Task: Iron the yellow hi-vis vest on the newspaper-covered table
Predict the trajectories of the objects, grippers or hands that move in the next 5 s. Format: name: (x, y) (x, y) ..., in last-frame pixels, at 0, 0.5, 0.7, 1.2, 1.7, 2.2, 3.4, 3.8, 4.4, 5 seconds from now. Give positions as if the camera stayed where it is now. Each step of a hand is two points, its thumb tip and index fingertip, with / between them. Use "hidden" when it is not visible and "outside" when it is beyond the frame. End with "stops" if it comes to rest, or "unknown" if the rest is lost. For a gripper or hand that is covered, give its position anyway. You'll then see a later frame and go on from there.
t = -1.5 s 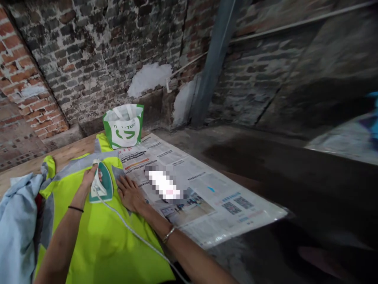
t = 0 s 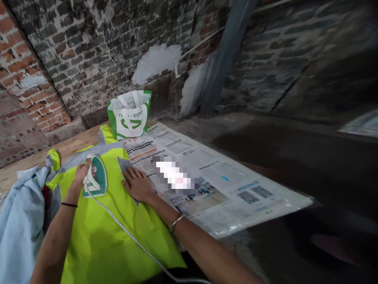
white and teal iron: (94, 177) (77, 207) (90, 229) (113, 182) (113, 188) (118, 207) hidden (73, 191) (75, 191) (96, 172)
left hand: (92, 159)/(92, 167) (74, 185)/(75, 195) (88, 203)/(90, 211) (109, 158)/(109, 170) (109, 163)/(109, 175) (113, 178)/(112, 191) unknown
right hand: (123, 182)/(122, 173) (124, 180)/(122, 172) (128, 180)/(124, 171) (131, 181)/(125, 174) (129, 178)/(124, 172) (132, 196)/(127, 188) (135, 206)/(131, 193) (107, 166)/(107, 161) (116, 162)/(115, 156) (116, 157)/(113, 153)

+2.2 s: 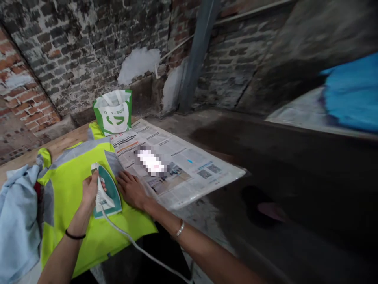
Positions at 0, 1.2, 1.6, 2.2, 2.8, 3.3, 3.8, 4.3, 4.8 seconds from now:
white and teal iron: (105, 192) hidden (67, 185) (67, 187) (84, 169) (91, 178) (99, 189) (101, 202) (105, 203)
right hand: (119, 184)/(115, 178) (121, 192)/(119, 182) (97, 160)/(97, 156) (105, 156)/(104, 151) (105, 152)/(102, 149) (107, 154)/(102, 149) (108, 154)/(104, 149) (115, 178)/(111, 173) (124, 188)/(116, 180)

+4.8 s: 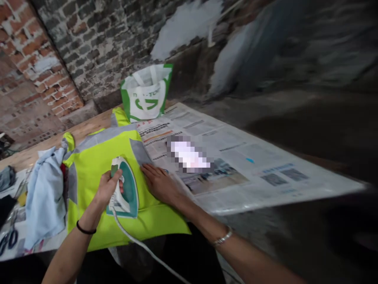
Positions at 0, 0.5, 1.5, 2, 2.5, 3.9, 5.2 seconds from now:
white and teal iron: (124, 189) (88, 192) (84, 201) (84, 198) (84, 198) (96, 189) (111, 151)
yellow hi-vis vest: (112, 181) (112, 181) (112, 181) (116, 192) (116, 176) (94, 191) (94, 191)
left hand: (124, 168)/(118, 179) (84, 172)/(83, 181) (81, 186)/(80, 193) (65, 170)/(68, 180) (77, 159)/(74, 157) (87, 214)/(90, 206) (125, 232)/(125, 221)
right hand: (146, 177)/(138, 168) (139, 183)/(137, 169) (140, 182)/(139, 169) (135, 168)/(136, 162) (116, 135)/(119, 130) (86, 187)/(81, 177) (95, 147)/(106, 141)

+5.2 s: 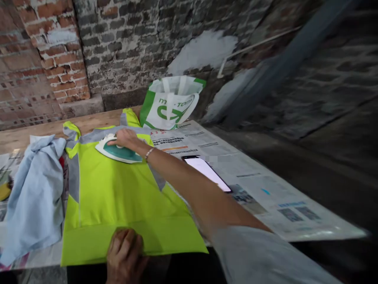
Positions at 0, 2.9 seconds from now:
white and teal iron: (119, 151) (120, 184)
left hand: (145, 254)/(142, 238) (162, 252)/(165, 239)
right hand: (107, 143)/(118, 139) (104, 186)/(116, 176)

